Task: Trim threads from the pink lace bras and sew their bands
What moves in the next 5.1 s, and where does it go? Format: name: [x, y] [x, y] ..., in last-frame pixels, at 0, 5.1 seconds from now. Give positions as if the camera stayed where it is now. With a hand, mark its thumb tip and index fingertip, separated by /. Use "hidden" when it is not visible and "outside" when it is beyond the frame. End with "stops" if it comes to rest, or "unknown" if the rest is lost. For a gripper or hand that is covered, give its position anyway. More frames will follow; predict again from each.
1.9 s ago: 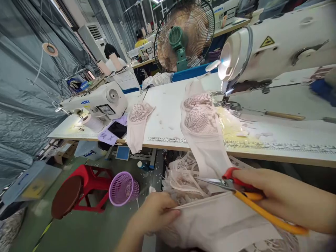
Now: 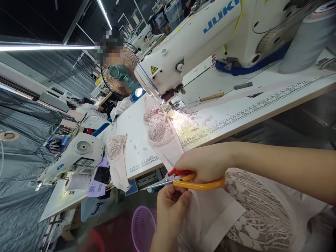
red and yellow handled scissors: [177, 181] [237, 182]
pink lace bra: [236, 213] [220, 219]
left hand: [190, 190]/[187, 196] [205, 213]/[185, 175]
right hand: [199, 184]/[195, 177] [220, 202]/[222, 198]

